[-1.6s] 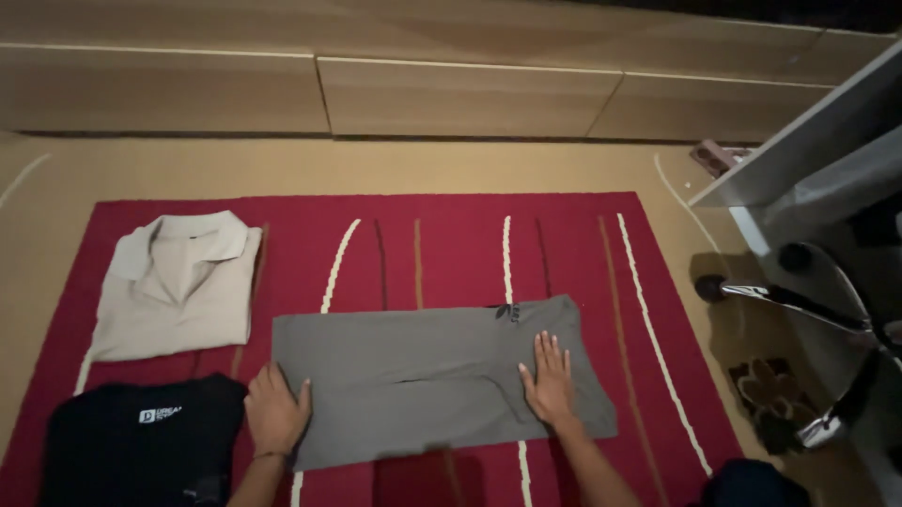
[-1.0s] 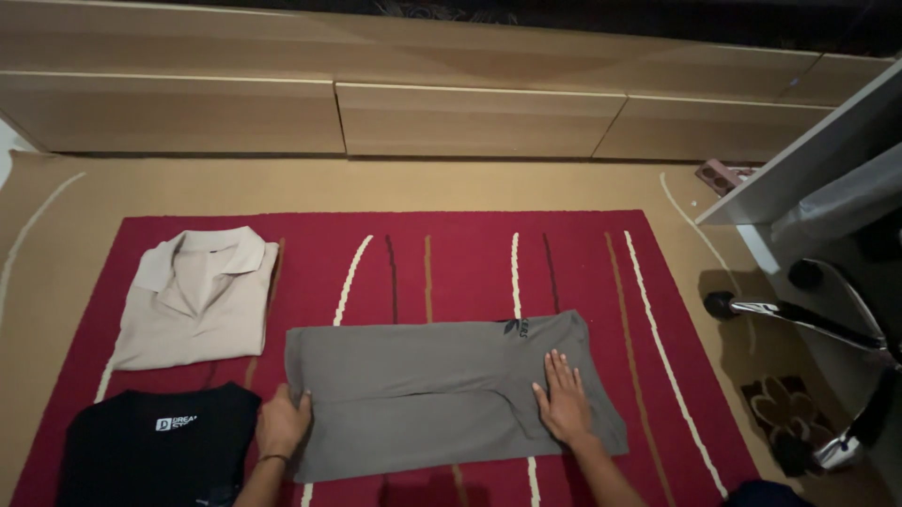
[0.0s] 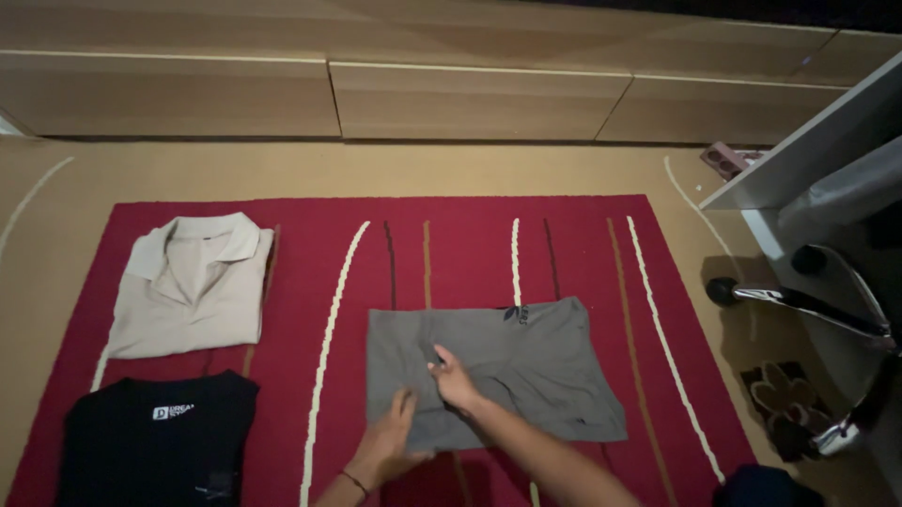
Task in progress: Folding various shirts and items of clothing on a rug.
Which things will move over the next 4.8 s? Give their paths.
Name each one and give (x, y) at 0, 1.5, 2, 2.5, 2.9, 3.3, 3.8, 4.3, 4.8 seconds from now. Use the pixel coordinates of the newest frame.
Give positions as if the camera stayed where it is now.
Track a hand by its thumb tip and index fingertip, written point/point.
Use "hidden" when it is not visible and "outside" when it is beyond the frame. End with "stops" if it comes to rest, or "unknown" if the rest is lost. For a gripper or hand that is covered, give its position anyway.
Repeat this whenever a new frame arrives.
gray T-shirt: (488, 375) (498, 373) (498, 373) (528, 369) (542, 372) (551, 377) (555, 371) (538, 355) (462, 368)
left hand: (430, 451)/(412, 393) (417, 454)/(411, 441) (407, 409)/(398, 403) (503, 404)/(496, 385) (609, 425)/(606, 400) (543, 405)/(525, 373) (533, 374)/(513, 365) (567, 365)/(569, 344) (451, 457)/(467, 447)
right hand: (427, 365)/(427, 347) (446, 371)/(459, 336) (382, 360)/(416, 340) (505, 333)/(505, 317) (595, 344)/(595, 327) (572, 347)/(599, 324) (546, 353)/(570, 328) (573, 319)/(547, 324) (519, 349)/(510, 325)

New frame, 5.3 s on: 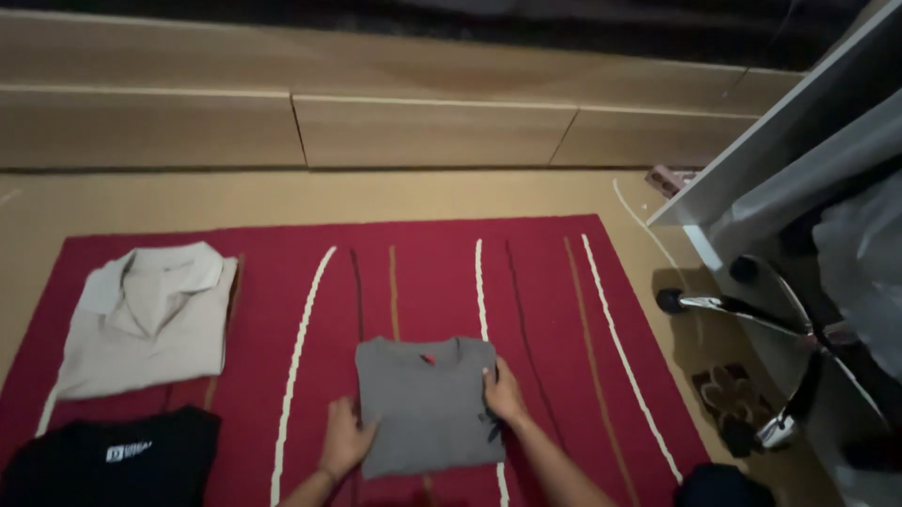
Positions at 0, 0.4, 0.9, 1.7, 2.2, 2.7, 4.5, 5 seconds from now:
gray T-shirt: (428, 406) (428, 403) (427, 405) (425, 412) (376, 442) outside outside outside
left hand: (378, 423)/(357, 397) (379, 407)/(368, 412) (372, 438)/(370, 453) (396, 436)/(375, 431) (344, 425)/(354, 418) outside unknown
right hand: (485, 369)/(492, 354) (493, 353)/(499, 347) (493, 425)/(494, 426) (478, 404)/(489, 395) (458, 391)/(456, 381) (266, 494)/(256, 451) unknown

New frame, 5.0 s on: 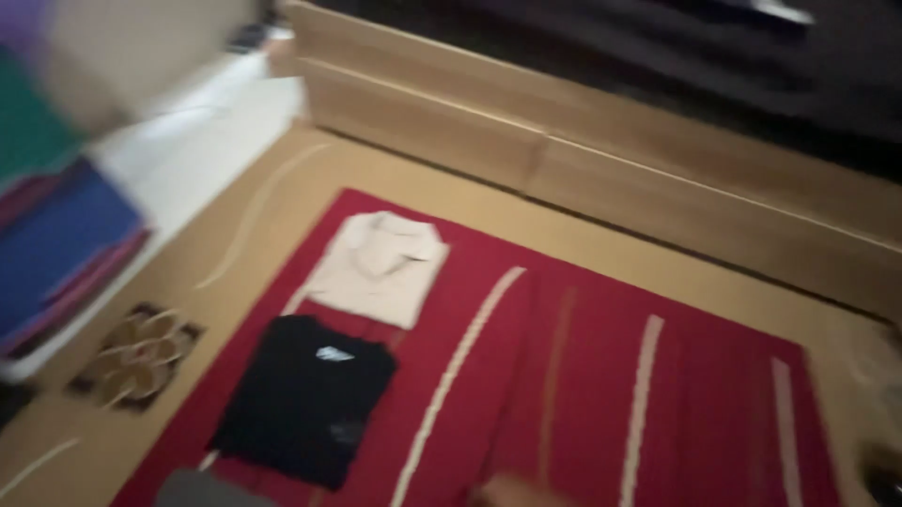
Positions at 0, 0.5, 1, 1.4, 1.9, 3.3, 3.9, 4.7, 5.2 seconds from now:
right hand: (495, 499)/(497, 488) (645, 478)/(652, 459) (581, 433)/(597, 409) (581, 428)/(599, 405) (582, 431)/(598, 407) outside outside outside outside

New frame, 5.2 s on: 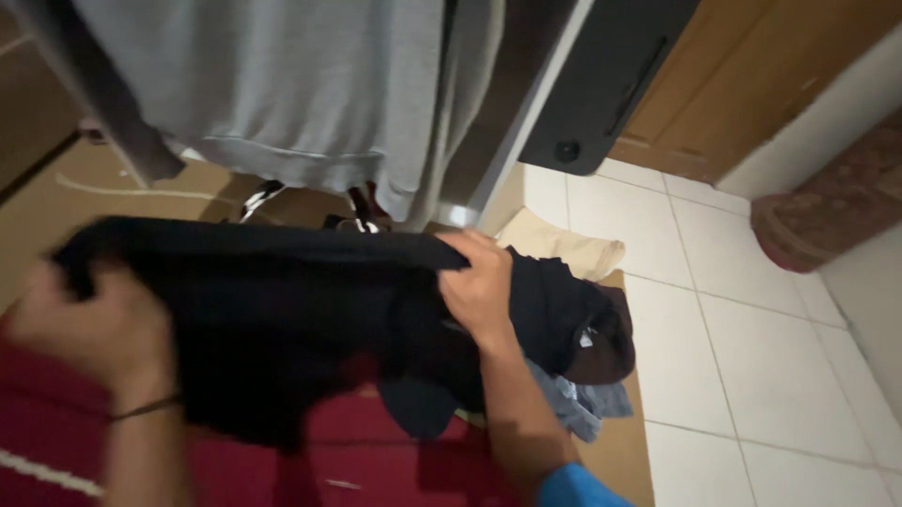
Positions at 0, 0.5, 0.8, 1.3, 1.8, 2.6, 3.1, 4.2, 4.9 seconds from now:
black T-shirt with white inner tag: (275, 310) outside outside outside outside outside outside outside outside
left hand: (95, 282)/(96, 274) outside unknown
right hand: (445, 262)/(434, 236) (55, 275)/outside outside outside outside outside outside outside outside

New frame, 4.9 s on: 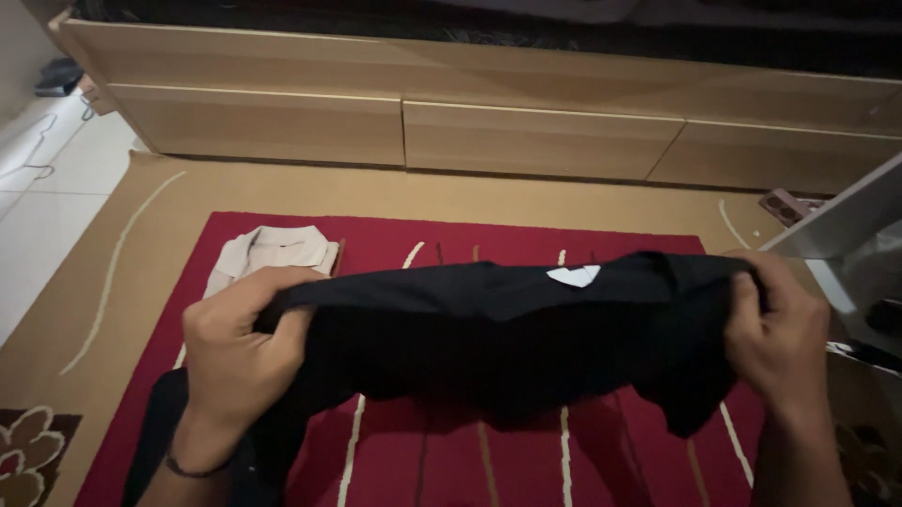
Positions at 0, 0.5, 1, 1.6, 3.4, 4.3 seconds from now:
black T-shirt with white inner tag: (493, 342) (480, 360) (502, 321) (478, 391) (452, 387) (552, 351)
left hand: (299, 294)/(313, 274) (225, 315)/(221, 286) (385, 150)/(357, 145) (390, 445)/(364, 418) (454, 495)/(456, 495) (341, 399)/(352, 377)
right hand: (744, 275)/(732, 257) (871, 300)/(860, 284) (685, 180)/(696, 181) (565, 381)/(579, 361) (590, 348)/(596, 342) (802, 304)/(804, 275)

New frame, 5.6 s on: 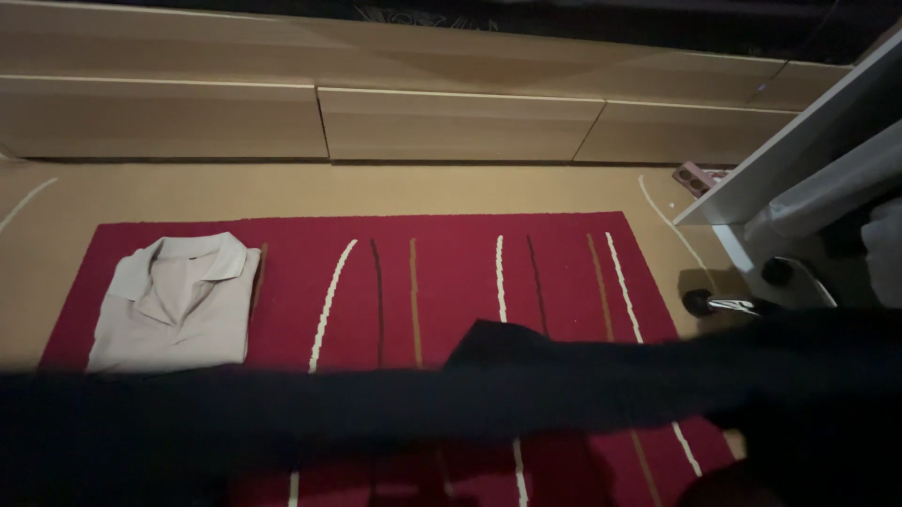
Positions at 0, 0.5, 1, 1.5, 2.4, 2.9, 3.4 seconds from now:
black T-shirt with white inner tag: (472, 401) (418, 176) (458, 259) (440, 350) (433, 361) stops
right hand: (847, 256)/(876, 220) (738, 42)/outside (670, 328)/(681, 303) (588, 430)/(593, 421) (598, 408)/(617, 387) (538, 388)/(564, 358) (575, 436)/(605, 429)

